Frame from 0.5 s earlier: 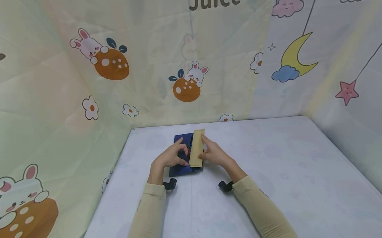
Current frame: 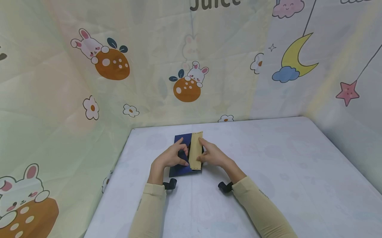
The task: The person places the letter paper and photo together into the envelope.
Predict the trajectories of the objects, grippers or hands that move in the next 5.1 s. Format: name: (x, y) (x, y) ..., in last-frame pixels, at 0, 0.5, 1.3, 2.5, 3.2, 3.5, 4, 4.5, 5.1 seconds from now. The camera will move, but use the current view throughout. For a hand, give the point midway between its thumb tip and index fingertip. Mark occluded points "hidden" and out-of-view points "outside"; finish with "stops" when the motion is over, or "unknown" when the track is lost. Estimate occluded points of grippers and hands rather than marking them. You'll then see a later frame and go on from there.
folded tan letter paper: (196, 151) (196, 151) (193, 153) (191, 154) (190, 156) (190, 157) (189, 157) hidden hidden
right hand: (199, 148) (199, 149) (196, 154) (192, 160) (191, 163) (191, 165) (189, 166) (192, 164) (201, 153)

